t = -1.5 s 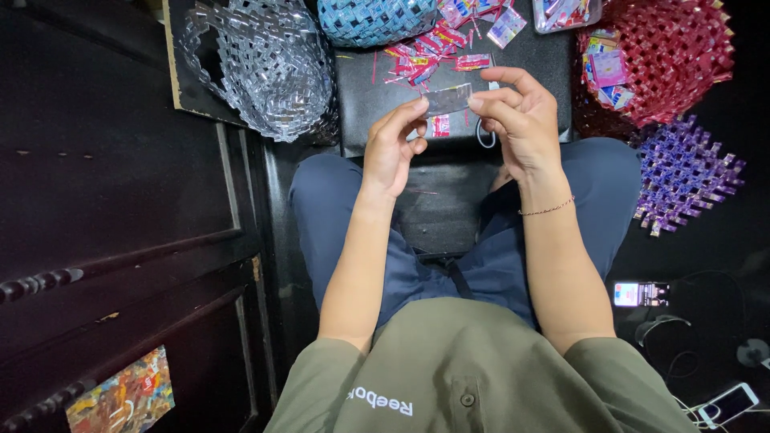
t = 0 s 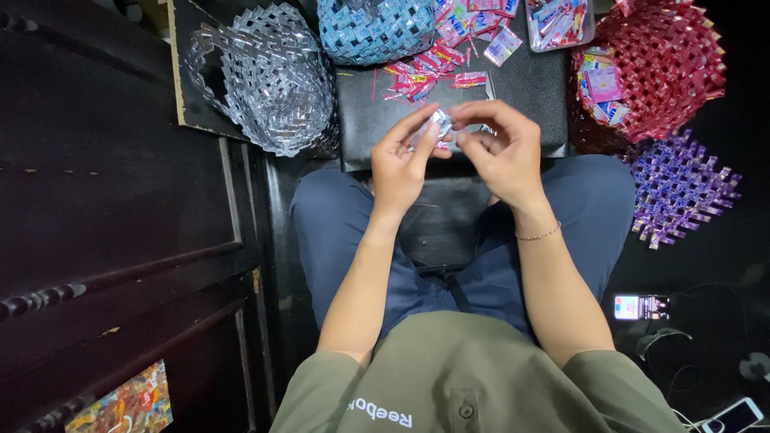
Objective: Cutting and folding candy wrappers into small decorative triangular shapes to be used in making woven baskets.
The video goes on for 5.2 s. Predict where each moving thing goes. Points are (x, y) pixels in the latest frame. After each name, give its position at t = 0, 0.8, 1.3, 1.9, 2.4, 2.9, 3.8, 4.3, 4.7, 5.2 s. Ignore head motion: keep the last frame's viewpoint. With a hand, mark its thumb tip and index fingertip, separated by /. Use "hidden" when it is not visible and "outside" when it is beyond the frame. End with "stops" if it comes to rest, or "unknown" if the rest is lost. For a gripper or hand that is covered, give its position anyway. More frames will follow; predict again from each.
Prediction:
silver foil candy wrapper: (440, 123) (448, 128) (445, 127) (448, 132) (454, 145) (459, 151) (451, 148) (454, 145) stops
left hand: (437, 127)/(436, 106) (453, 144)/(441, 107) (424, 130)/(421, 112) (427, 137)/(436, 122) (441, 154)/(442, 137) (444, 156)/(449, 148) (427, 154)/(436, 150) (431, 151)/(439, 145) (429, 142)/(438, 138) (426, 145)/(432, 131)
right hand: (457, 132)/(457, 114) (470, 125)/(467, 116) (469, 126)/(471, 114) (463, 132)/(461, 128) (462, 155)/(465, 150) (462, 162)/(470, 155) (466, 159)/(465, 150) (476, 154)/(471, 146) (474, 148)/(465, 142) (468, 146)/(466, 141)

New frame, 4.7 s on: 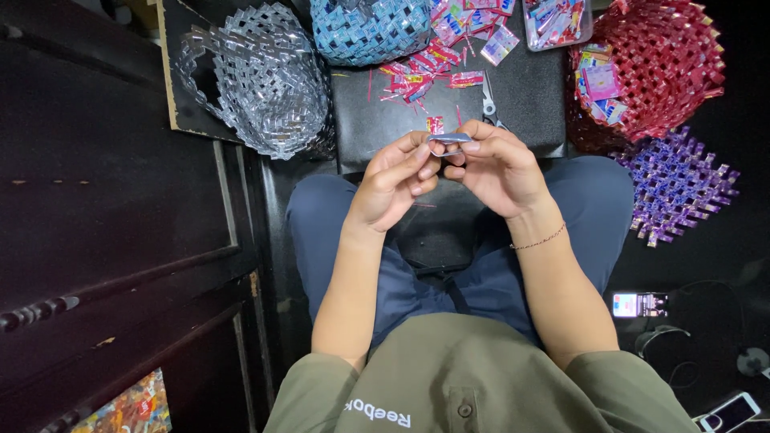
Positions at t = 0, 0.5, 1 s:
silver foil candy wrapper: (449, 142) (449, 145) (443, 164)
left hand: (425, 146)/(435, 141) (422, 148)/(428, 133) (428, 154)/(435, 164)
right hand: (471, 151)/(462, 144) (465, 148)/(463, 143) (455, 164)/(455, 160)

